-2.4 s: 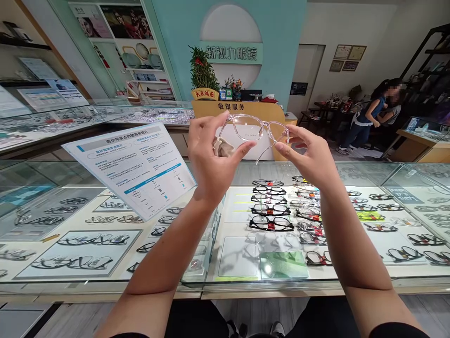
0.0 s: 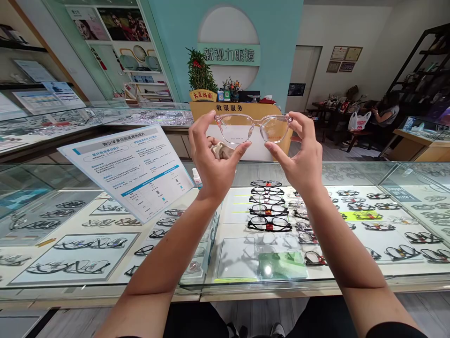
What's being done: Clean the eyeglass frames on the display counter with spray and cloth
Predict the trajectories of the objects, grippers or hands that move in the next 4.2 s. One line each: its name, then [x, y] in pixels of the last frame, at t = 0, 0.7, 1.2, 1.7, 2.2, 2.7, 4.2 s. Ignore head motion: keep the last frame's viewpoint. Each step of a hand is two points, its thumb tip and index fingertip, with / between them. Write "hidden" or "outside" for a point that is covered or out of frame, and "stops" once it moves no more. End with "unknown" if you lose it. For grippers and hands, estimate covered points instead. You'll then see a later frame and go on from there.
clear pink eyeglass frames: [255, 128] [251, 125] [252, 130] [257, 134] [256, 133] [257, 133] [259, 144]
beige cleaning cloth: [221, 152] [221, 151] [220, 152] [222, 154] [222, 153] [225, 154] [229, 165]
left hand: [251, 148]/[224, 117] [245, 151]/[212, 113] [245, 151]/[211, 114] [253, 156]/[215, 118] [249, 154]/[216, 115] [251, 156]/[218, 116] [248, 160]/[234, 116]
right hand: [264, 142]/[284, 106] [271, 143]/[285, 111] [293, 128]/[288, 118] [296, 123]/[289, 124] [299, 123]/[287, 119] [301, 123]/[284, 118] [277, 139]/[272, 143]

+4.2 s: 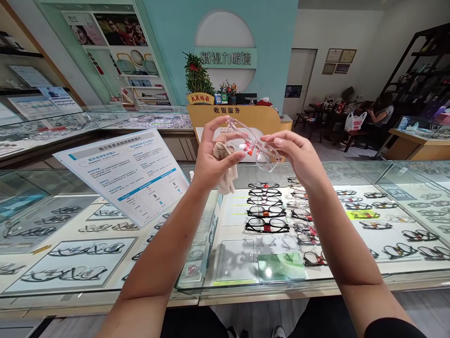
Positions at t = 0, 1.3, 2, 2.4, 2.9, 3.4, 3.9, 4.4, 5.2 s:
clear pink eyeglass frames: [253, 146] [252, 148] [266, 172] [267, 176] stops
beige cleaning cloth: [225, 167] [231, 182] [227, 177] [233, 178] [221, 197] [202, 224] [182, 234] [185, 242] [185, 242]
left hand: [244, 162]/[229, 120] [252, 151]/[249, 154] [262, 173]/[262, 172] [267, 177]/[264, 172] [264, 171]/[260, 171] [224, 192]/[216, 197] [177, 217]/[168, 211] [239, 315]/[239, 322] [247, 293]/[243, 298]
right hand: [271, 141]/[267, 145] [262, 153]/[272, 164] [295, 163]/[313, 178] [299, 159]/[316, 176] [300, 159]/[316, 176] [302, 161]/[317, 180] [347, 226]/[349, 251] [369, 241]/[353, 263] [349, 240]/[352, 266]

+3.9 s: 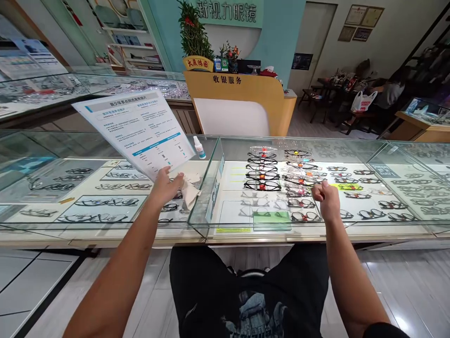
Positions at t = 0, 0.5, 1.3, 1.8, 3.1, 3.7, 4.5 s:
white display drawer with glass front: [269, 239] [269, 239] [267, 243] [266, 245] [276, 273] stops
left hand: [182, 174]/[173, 170] [234, 246]/[234, 251] [241, 239]/[238, 242] [241, 251]/[238, 253] [261, 187]/[257, 188] [265, 185]/[260, 181] unknown
right hand: [323, 180]/[323, 202] [339, 194]/[325, 213] [324, 193]/[324, 214] [314, 194]/[322, 212] [306, 182]/[306, 188] [341, 174]/[340, 179] [337, 175]/[336, 181]

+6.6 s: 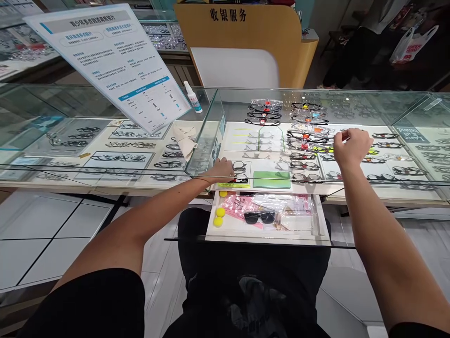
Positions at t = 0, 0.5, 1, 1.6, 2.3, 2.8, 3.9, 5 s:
left hand: [233, 178]/[231, 179] [234, 166]/[236, 164] [234, 169]/[238, 166] [237, 166]/[239, 167] [265, 125]/[261, 127] [261, 120]/[261, 121] unknown
right hand: [338, 135]/[338, 140] [338, 135]/[338, 141] [338, 136]/[337, 141] [338, 135]/[339, 140] [343, 134]/[342, 137] [339, 135]/[340, 137] [341, 133]/[342, 138] [315, 123]/[317, 131]

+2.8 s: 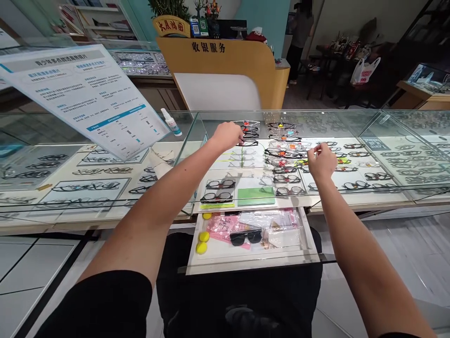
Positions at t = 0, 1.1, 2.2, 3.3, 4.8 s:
black eyeglass frames: [246, 143] hidden hidden [222, 174] [222, 174]
black eyeglass frames: [249, 135] [249, 135] [249, 135] [243, 138] [246, 164]
black eyeglass frames: [248, 129] [248, 129] [248, 129] [242, 132] [247, 159]
right hand: [313, 151]/[314, 152] [314, 149]/[315, 154] [288, 143]/[290, 150] [241, 140]/[244, 137] [246, 163]/[247, 164]

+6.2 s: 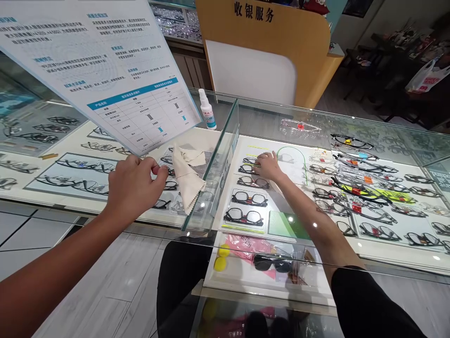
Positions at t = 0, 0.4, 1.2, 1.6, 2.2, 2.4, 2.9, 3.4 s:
clear pink eyeglass frames: [301, 127] [301, 127] [301, 127] [301, 127] [297, 123] [282, 128] [256, 263] [265, 167]
left hand: [162, 167]/[156, 176] [162, 167]/[156, 177] [164, 164]/[161, 173] [164, 165]/[161, 171] [163, 167]/[159, 162] [164, 167]/[159, 161] [162, 166]/[162, 161] [152, 163]/[160, 166]
right hand: [253, 167]/[254, 166] [253, 165]/[254, 165] [237, 256]/[247, 262] [267, 214]/[279, 222] [300, 128]/[296, 128] [292, 140]/[284, 137] [260, 303]/[258, 268] [262, 178]/[268, 166]

